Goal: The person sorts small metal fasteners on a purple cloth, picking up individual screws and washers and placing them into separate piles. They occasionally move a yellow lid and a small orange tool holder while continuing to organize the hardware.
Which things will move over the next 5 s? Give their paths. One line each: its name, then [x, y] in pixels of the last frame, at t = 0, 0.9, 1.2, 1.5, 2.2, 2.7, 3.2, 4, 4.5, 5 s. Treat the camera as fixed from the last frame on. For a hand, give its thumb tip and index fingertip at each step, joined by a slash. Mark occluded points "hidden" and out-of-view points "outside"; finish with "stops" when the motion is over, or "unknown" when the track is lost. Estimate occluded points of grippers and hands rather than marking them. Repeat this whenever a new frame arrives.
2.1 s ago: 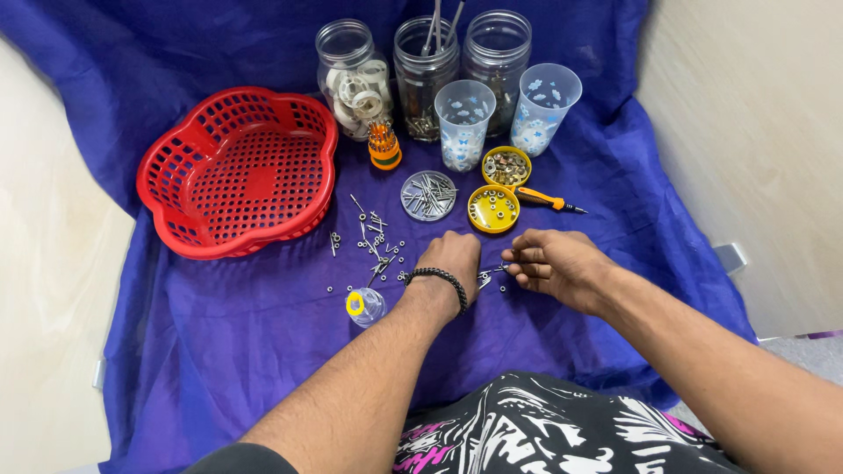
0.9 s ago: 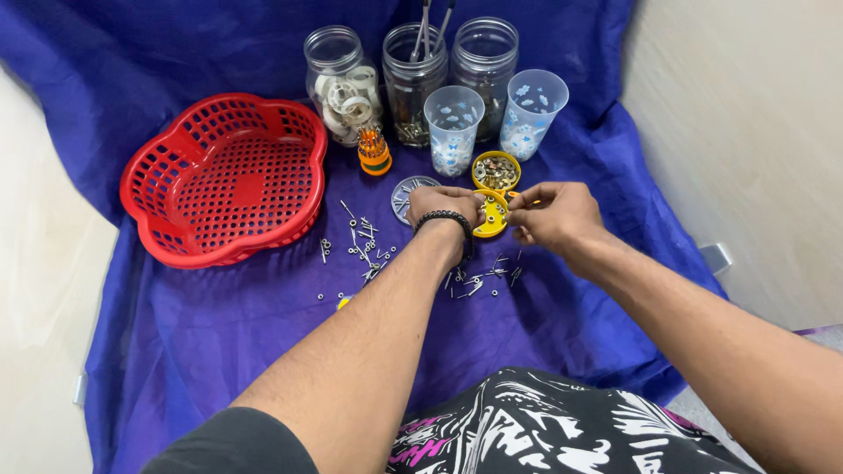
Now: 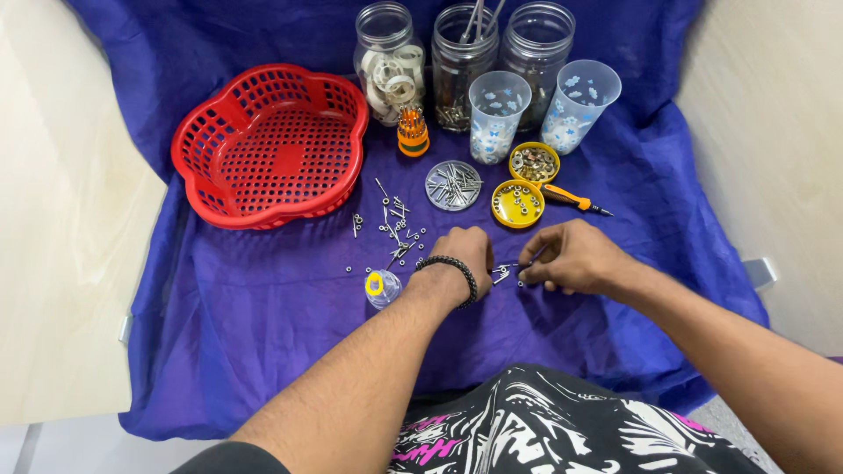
left hand: [481, 275]/[485, 266] [470, 270]/[477, 259] [482, 255]/[480, 249] [484, 239]/[479, 239] [500, 217]/[504, 246] [509, 221]/[507, 241] [522, 236]/[517, 241] [507, 217]/[504, 216] [504, 203]/[504, 206] [511, 197]/[512, 198]
right hand: [524, 278]/[525, 270] [529, 254]/[525, 259] [514, 275]/[517, 273] [506, 278]/[514, 273] [527, 227]/[520, 232] [530, 241]/[523, 246] [529, 246]/[528, 243] [529, 220]/[531, 206] [537, 210]/[545, 200] [537, 203]/[534, 191]

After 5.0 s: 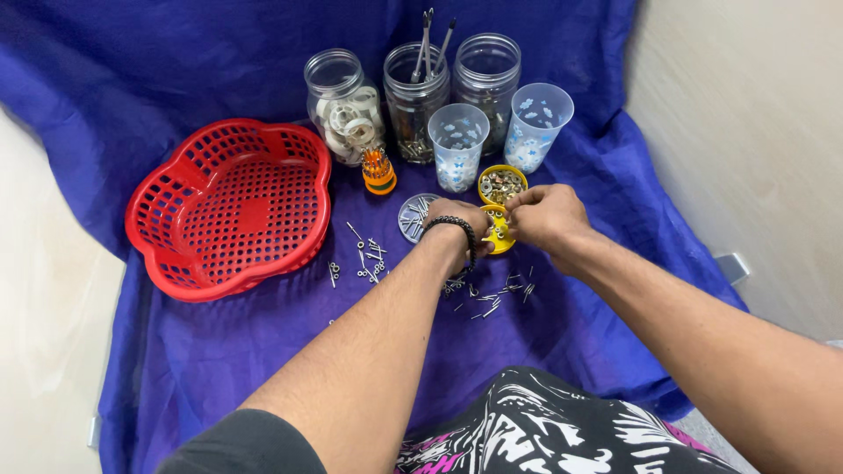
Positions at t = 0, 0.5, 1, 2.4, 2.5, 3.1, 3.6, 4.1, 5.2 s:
left hand: [487, 219]/[489, 219] [466, 244]/[467, 248] [450, 275]/[442, 266] [428, 294]/[421, 283] [431, 295]/[423, 284] [423, 295]/[415, 286] [419, 289]/[423, 282] [428, 283]/[428, 277] [512, 268]/[501, 259]
right hand: [513, 223]/[510, 211] [502, 246]/[497, 234] [494, 270]/[474, 254] [459, 286]/[456, 280] [456, 284]/[452, 278] [456, 268]/[451, 275] [446, 297]/[448, 289] [446, 300]/[454, 280] [501, 253]/[499, 256]

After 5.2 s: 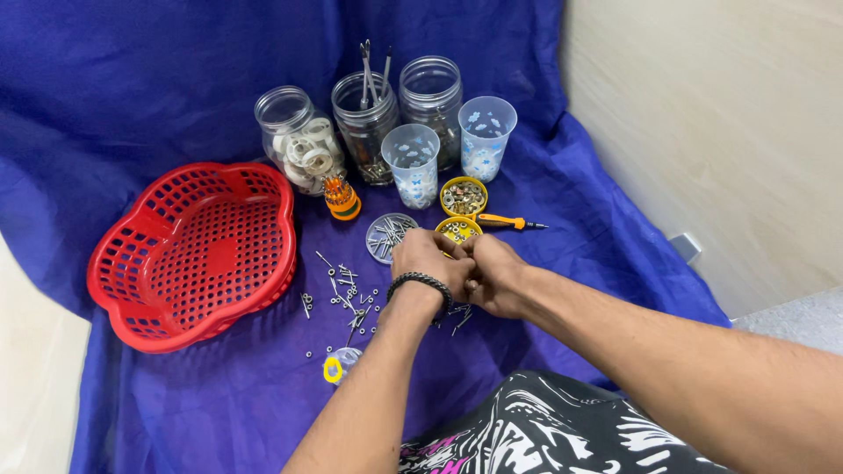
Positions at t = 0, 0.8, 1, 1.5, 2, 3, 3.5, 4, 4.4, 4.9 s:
left hand: [468, 269]/[457, 262] [410, 302]/[403, 289] [410, 303]/[402, 289] [400, 287]/[397, 279] [408, 296]/[394, 281] [394, 298]/[391, 291] [401, 300]/[397, 292] [402, 300]/[399, 293] [395, 300]/[394, 297] [393, 306]/[392, 297]
right hand: [458, 256]/[457, 259] [466, 272]/[467, 269] [465, 277]/[461, 271] [467, 280]/[458, 277] [463, 281]/[451, 279] [465, 285]/[451, 282] stops

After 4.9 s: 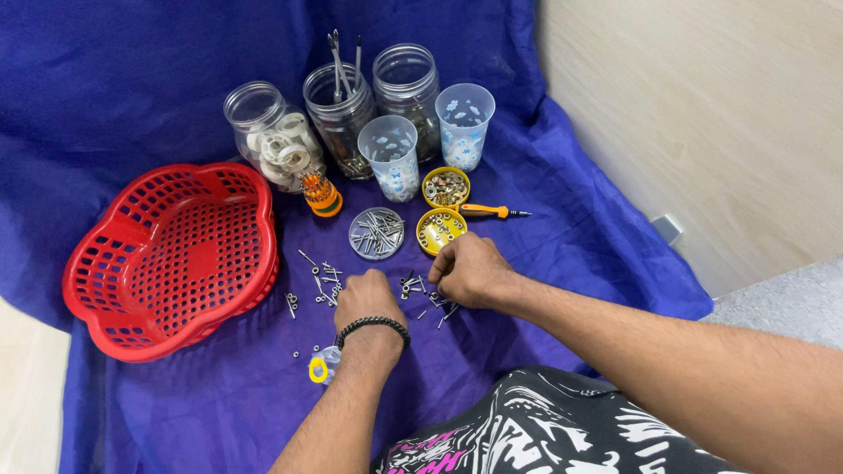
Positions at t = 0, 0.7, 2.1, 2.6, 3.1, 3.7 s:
small silver hex nut: [316, 348] [316, 348] [316, 348] [316, 348] [328, 342] [310, 328]
left hand: [380, 306]/[379, 297] [391, 292]/[375, 286] [373, 248]/[374, 250] [314, 333]/[302, 336] [320, 351]/[318, 335] [302, 324]/[308, 324]
right hand: [448, 285]/[437, 281] [451, 280]/[446, 276] [442, 239]/[437, 242] [388, 321]/[384, 314] [382, 344]/[384, 335] [397, 297]/[395, 295]

